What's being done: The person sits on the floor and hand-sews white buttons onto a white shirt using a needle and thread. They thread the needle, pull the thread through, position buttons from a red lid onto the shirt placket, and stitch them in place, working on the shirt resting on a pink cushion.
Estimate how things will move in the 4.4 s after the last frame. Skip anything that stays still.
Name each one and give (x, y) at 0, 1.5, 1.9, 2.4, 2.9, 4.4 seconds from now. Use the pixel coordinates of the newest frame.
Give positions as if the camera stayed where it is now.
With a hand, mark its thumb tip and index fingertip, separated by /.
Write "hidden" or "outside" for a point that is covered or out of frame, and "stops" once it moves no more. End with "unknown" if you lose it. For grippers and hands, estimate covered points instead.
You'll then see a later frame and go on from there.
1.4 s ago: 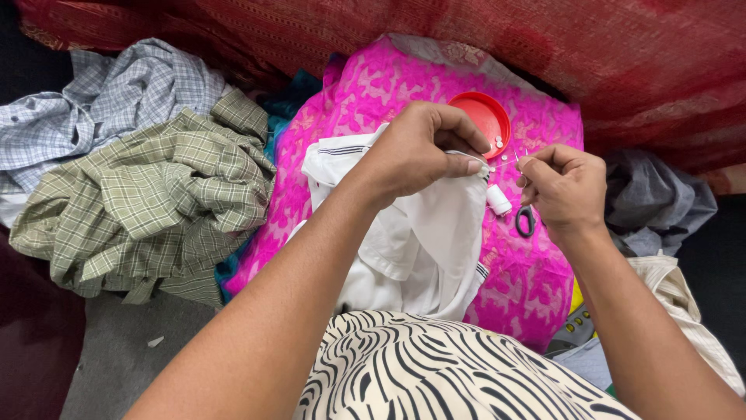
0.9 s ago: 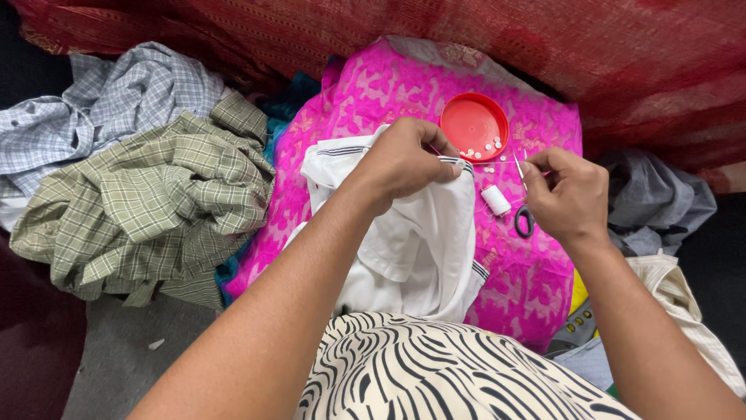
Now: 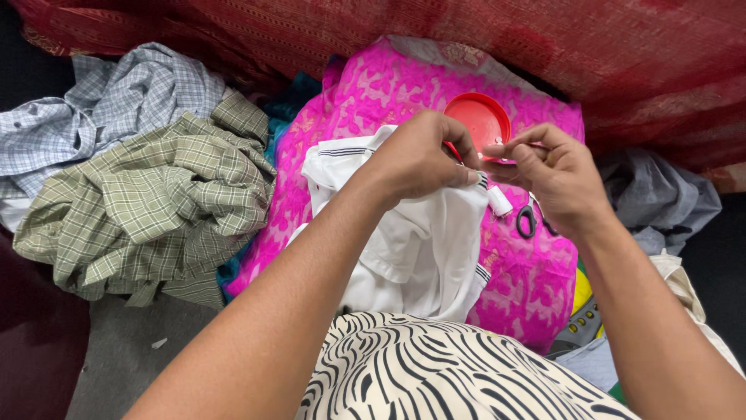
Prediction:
sewing needle with white thread: (492, 160) (484, 170) (487, 166) (477, 160) (460, 173) (476, 155)
left hand: (473, 180)/(470, 171) (472, 169)/(471, 163) (475, 166)/(473, 161) (463, 162)/(458, 154) (462, 183)/(455, 164) (465, 166)/(463, 158)
right hand: (517, 151)/(512, 143) (487, 178)/(478, 174) (494, 173)/(487, 159) (490, 173)/(488, 150) (469, 182)/(469, 170) (481, 181)/(477, 168)

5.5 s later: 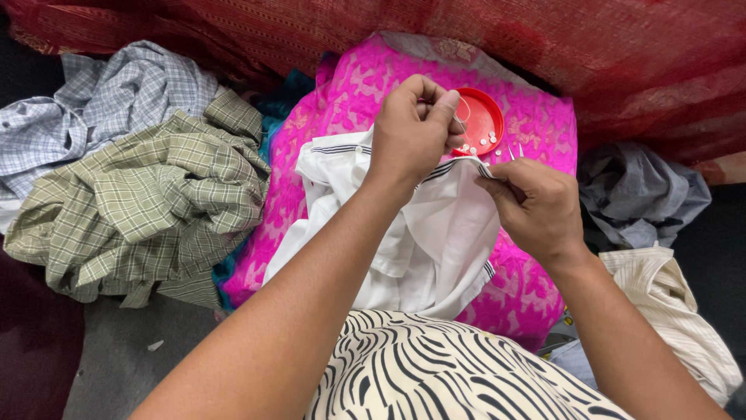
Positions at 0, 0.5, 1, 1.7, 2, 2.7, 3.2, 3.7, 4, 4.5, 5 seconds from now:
white shirt with striped trim: (406, 233) (401, 233) (396, 227) (399, 234) (398, 232) (391, 228) (394, 230) (398, 231) (396, 230) (397, 237) (399, 237)
sewing needle with white thread: (463, 114) (409, 110) (448, 137) (473, 185) (469, 179) (403, 116) (473, 165) (517, 186) (514, 177) (487, 189) (482, 169)
left hand: (450, 88)/(445, 104) (388, 72)/(380, 85) (452, 131)/(450, 108) (462, 195)/(466, 182) (455, 180)/(452, 177) (395, 99)/(389, 95) (458, 160)/(443, 142) (431, 152)/(409, 160) (439, 163)/(429, 154) (482, 192)/(476, 179) (480, 172)/(475, 161)
right hand: (480, 183)/(489, 174) (478, 195)/(483, 185) (495, 199)/(493, 184) (499, 197)/(492, 182) (494, 197)/(493, 184) (504, 197)/(507, 188) (498, 192)/(500, 181) (539, 183)/(537, 182) (534, 173)/(551, 190) (481, 198)/(479, 184) (487, 185)/(487, 174)

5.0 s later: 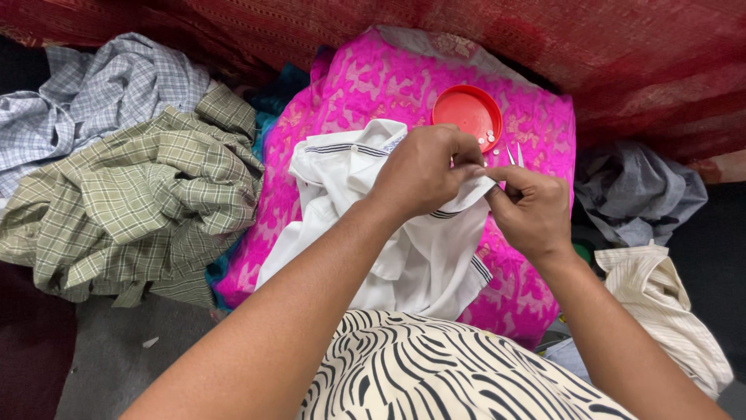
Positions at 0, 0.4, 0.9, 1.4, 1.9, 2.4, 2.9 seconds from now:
sewing needle with white thread: (483, 168) (455, 126) (441, 105) (420, 137) (492, 160) (474, 83) (409, 91)
left hand: (481, 171)/(476, 159) (448, 109)/(441, 115) (406, 87)/(404, 52) (385, 121)/(394, 74) (396, 117)/(378, 113) (511, 81)/(458, 55) (374, 28)/(374, 20)
right hand: (488, 184)/(487, 173) (496, 182)/(504, 180) (486, 175)/(491, 168) (497, 190)/(503, 187) (558, 165)/(572, 198) (463, 195)/(459, 164) (494, 194)/(506, 211)

